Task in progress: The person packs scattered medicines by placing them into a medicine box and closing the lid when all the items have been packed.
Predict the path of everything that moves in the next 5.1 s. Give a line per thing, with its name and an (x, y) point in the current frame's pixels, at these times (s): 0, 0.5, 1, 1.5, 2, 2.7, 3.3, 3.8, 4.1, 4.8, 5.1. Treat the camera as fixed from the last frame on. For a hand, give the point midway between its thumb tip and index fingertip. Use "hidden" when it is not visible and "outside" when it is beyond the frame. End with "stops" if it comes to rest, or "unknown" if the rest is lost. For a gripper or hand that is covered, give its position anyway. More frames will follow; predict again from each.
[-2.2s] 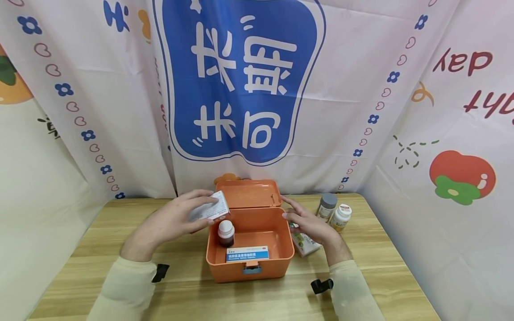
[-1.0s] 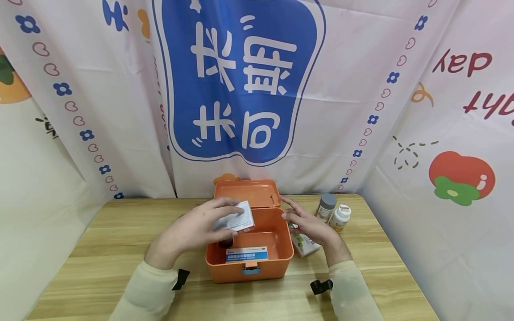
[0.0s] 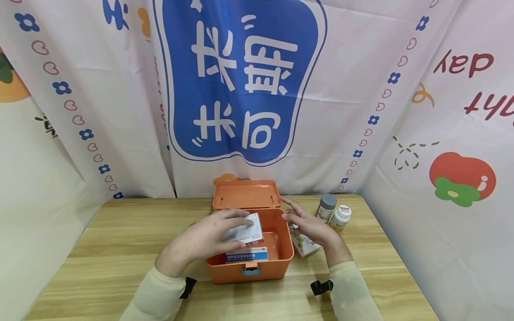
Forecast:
white medicine carton with barcode: (243, 230) (247, 237) (249, 243) (250, 247) (249, 252) (248, 253) stops
left hand: (242, 235) (247, 242) (249, 247) (250, 251) (247, 257) (247, 257) (248, 258) (250, 249) (245, 240) (227, 213) (220, 206)

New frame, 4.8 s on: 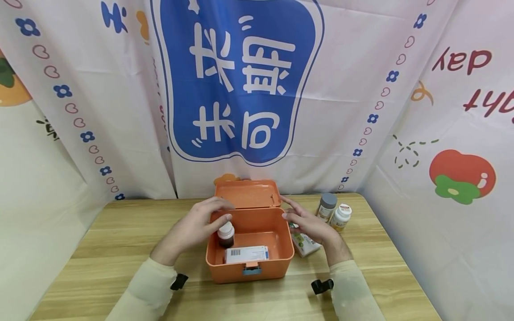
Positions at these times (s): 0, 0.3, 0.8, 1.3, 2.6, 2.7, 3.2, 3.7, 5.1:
left hand: (226, 213) (220, 206) (212, 200) (208, 203) stops
right hand: (275, 205) (275, 205) (275, 205) (275, 205) (278, 202) (280, 201) (288, 192) (301, 187) (329, 180)

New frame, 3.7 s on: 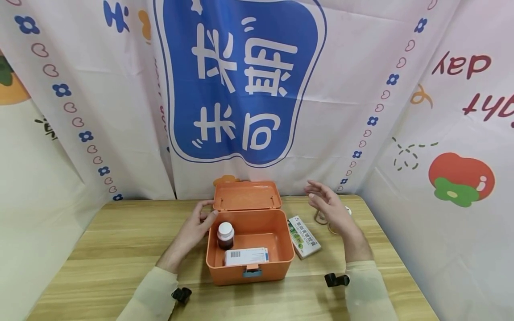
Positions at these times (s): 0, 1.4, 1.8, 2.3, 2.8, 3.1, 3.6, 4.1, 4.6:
gray-capped medicine bottle: (322, 216) (322, 216) (322, 216) (322, 216) (325, 209) (325, 209) (325, 206) (325, 198) (323, 192)
right hand: (302, 188) (330, 182) (329, 187) (324, 193) (319, 200) (319, 201) (319, 197) (319, 190) (318, 183)

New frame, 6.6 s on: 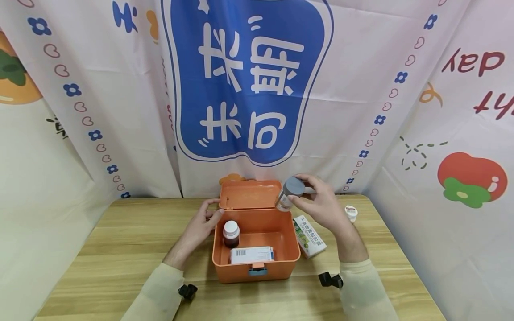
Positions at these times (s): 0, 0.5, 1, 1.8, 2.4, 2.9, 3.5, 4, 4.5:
gray-capped medicine bottle: (290, 194) (280, 201) (271, 211) (266, 218) (262, 221) (259, 224) (258, 225) (256, 228) (252, 232)
right hand: (284, 187) (273, 195) (264, 204) (258, 213) (254, 217) (251, 221) (249, 223) (247, 226) (243, 230)

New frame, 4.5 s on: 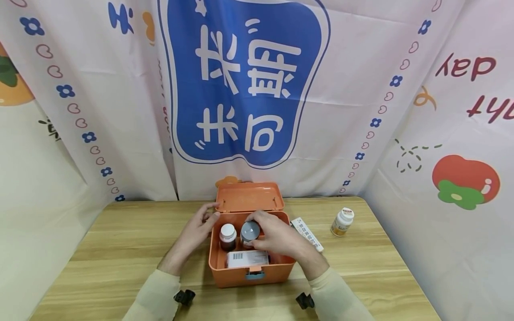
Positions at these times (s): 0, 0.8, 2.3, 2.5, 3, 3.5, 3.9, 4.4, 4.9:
right hand: (240, 233) (239, 231) (259, 210) (263, 206) (274, 199) (288, 195) (297, 193) (310, 191) (320, 190)

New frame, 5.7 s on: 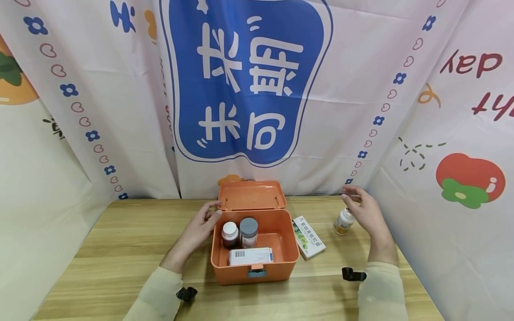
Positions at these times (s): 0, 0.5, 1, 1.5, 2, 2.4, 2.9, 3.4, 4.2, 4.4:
white bottle with yellow label: (344, 221) (344, 221) (344, 221) (344, 218) (345, 218) (345, 214) (342, 208) (337, 204) (324, 200) (320, 199)
right hand: (336, 190) (337, 191) (338, 197) (337, 204) (336, 209) (337, 204) (334, 200) (328, 197) (313, 195) (308, 195)

